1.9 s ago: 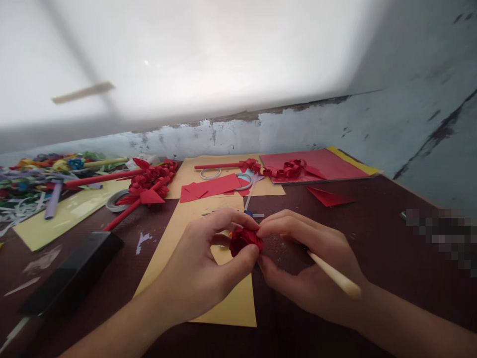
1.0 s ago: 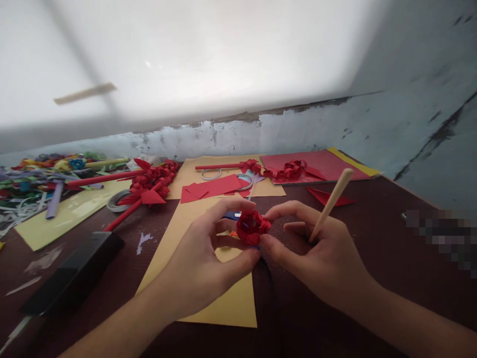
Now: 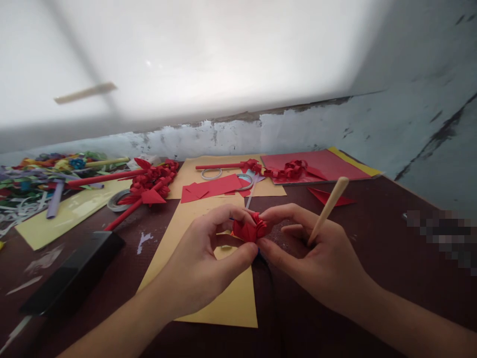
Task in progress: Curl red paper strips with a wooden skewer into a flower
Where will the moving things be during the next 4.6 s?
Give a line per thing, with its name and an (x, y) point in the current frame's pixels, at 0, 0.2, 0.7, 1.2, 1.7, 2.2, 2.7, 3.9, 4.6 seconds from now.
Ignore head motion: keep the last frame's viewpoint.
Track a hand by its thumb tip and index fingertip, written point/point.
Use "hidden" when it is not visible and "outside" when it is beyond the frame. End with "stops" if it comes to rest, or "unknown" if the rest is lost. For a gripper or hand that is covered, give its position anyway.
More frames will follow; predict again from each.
wooden skewer: (324, 216) (322, 217) (323, 218) (324, 218) (322, 227) (330, 245) (338, 260) (346, 277) (348, 286)
left hand: (258, 243)/(259, 236) (258, 238)/(258, 235) (252, 238)/(258, 239) (258, 236)/(262, 239) (254, 236)/(263, 245) (259, 232)/(266, 252) (265, 235)/(267, 247) (266, 236)/(266, 251) (262, 237)/(265, 253)
right hand: (260, 236)/(258, 225) (259, 237)/(257, 224) (259, 238)/(258, 232) (258, 238)/(259, 227) (261, 240)/(261, 232) (263, 241)/(262, 232) (262, 246)/(264, 235) (268, 242)/(263, 239) (267, 243)/(260, 238)

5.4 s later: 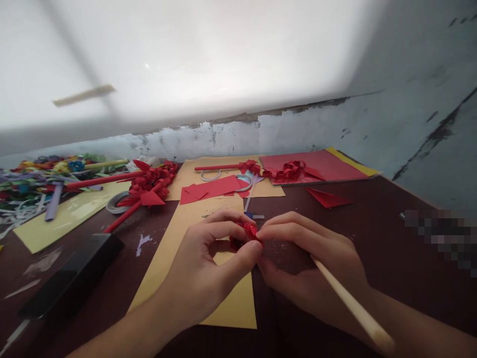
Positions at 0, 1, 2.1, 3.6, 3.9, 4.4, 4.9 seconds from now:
small red paper flower: (249, 233) (250, 231) (252, 236) (252, 247) (253, 248) (255, 249) (254, 245)
wooden skewer: (339, 288) (340, 280) (341, 273) (309, 207) (309, 208) (309, 209) (303, 208)
left hand: (262, 241)/(264, 254) (265, 240)/(264, 253) (257, 238)/(263, 260) (255, 236)/(261, 262) (258, 237)/(261, 265) (259, 246)/(259, 271) (261, 245)/(254, 267)
right hand: (264, 244)/(259, 239) (266, 246)/(262, 243) (265, 246)/(260, 239) (287, 187)/(288, 217) (285, 187)/(285, 220) (280, 196)/(278, 230) (279, 197)/(275, 221)

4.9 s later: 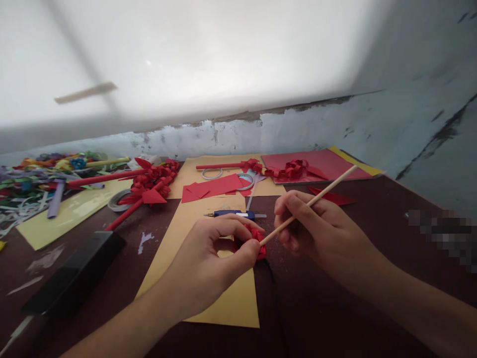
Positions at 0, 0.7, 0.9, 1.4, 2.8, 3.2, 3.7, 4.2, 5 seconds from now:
small red paper flower: (257, 243) (254, 243) (254, 239) (255, 238) (251, 235) (250, 231) (248, 228) (252, 228) (255, 217)
wooden skewer: (309, 205) (309, 203) (307, 204) (306, 205) (316, 210) (311, 211) (287, 201) (289, 199) (293, 195)
left hand: (265, 243)/(257, 264) (258, 235)/(261, 259) (265, 244)/(263, 255) (266, 247)/(265, 255) (257, 259)/(262, 247) (257, 249)/(262, 241) (256, 242)/(258, 237) (254, 241)/(260, 235) (253, 232)/(263, 234)
right hand: (284, 194)/(279, 218) (293, 185)/(298, 203) (290, 186)/(296, 208) (288, 186)/(295, 209) (296, 182)/(309, 211) (291, 183)/(302, 221) (255, 236)/(261, 222) (256, 242)/(265, 228) (256, 229)/(265, 218)

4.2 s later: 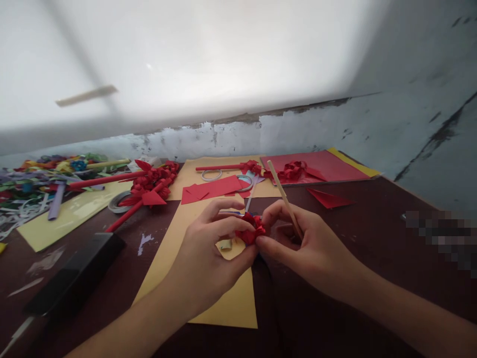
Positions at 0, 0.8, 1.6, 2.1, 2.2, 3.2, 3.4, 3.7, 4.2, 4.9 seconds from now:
small red paper flower: (250, 230) (253, 219) (244, 208) (234, 198) (227, 191) (252, 207) (250, 217) (258, 227) stops
wooden skewer: (286, 202) (290, 197) (302, 191) (298, 179) (300, 177) (312, 196) (314, 221) (308, 229) (317, 232) (311, 232)
left hand: (252, 243)/(258, 237) (251, 234)/(260, 236) (243, 211)/(248, 218) (232, 196)/(237, 205) (225, 187)/(230, 195) (256, 206)/(254, 216) (255, 213)/(255, 224) (262, 226)/(265, 239) (263, 240)/(267, 249) (259, 235)/(264, 250)
right hand: (254, 243)/(262, 230) (254, 231)/(263, 220) (285, 179)/(286, 214) (276, 174)/(281, 207) (275, 174)/(280, 205) (308, 202)/(304, 204) (290, 223)/(290, 225) (278, 237)/(284, 242) (277, 239)/(283, 244) (276, 239)/(279, 242)

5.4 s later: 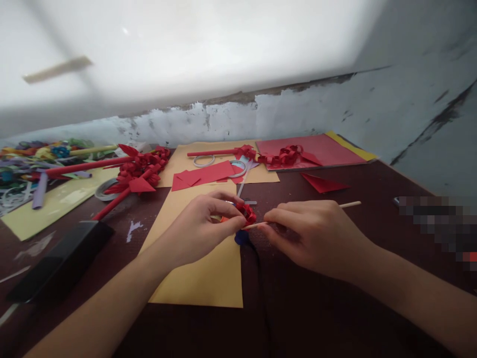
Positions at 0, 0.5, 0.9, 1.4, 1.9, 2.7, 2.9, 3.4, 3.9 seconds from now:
left hand: (248, 219)/(255, 230) (247, 220)/(251, 232) (245, 227)/(247, 238) (243, 221)/(249, 233) (246, 217)/(246, 227) stops
right hand: (264, 226)/(267, 228) (261, 226)/(266, 229) (260, 227)/(265, 231) (259, 222)/(264, 223) (260, 219)/(266, 220) stops

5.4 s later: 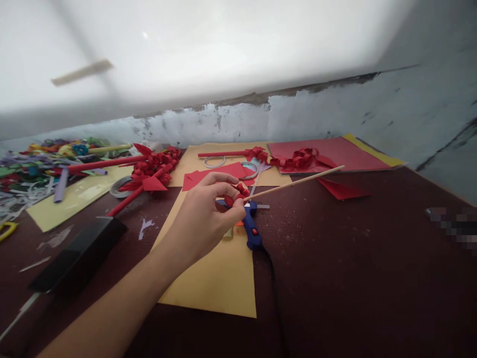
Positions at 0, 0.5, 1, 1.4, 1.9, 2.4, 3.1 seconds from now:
small red paper flower: (238, 194) (239, 196) (248, 204) (258, 223) (260, 223) (267, 226) (269, 218)
wooden skewer: (294, 183) (294, 187) (306, 197) (335, 233) (341, 234) (354, 238) (360, 239)
left hand: (242, 201)/(243, 211) (243, 206)/(245, 212) (252, 219)/(252, 223) (261, 237)/(263, 243) (260, 239)/(264, 243) (264, 237)/(270, 245) (266, 230)/(269, 234)

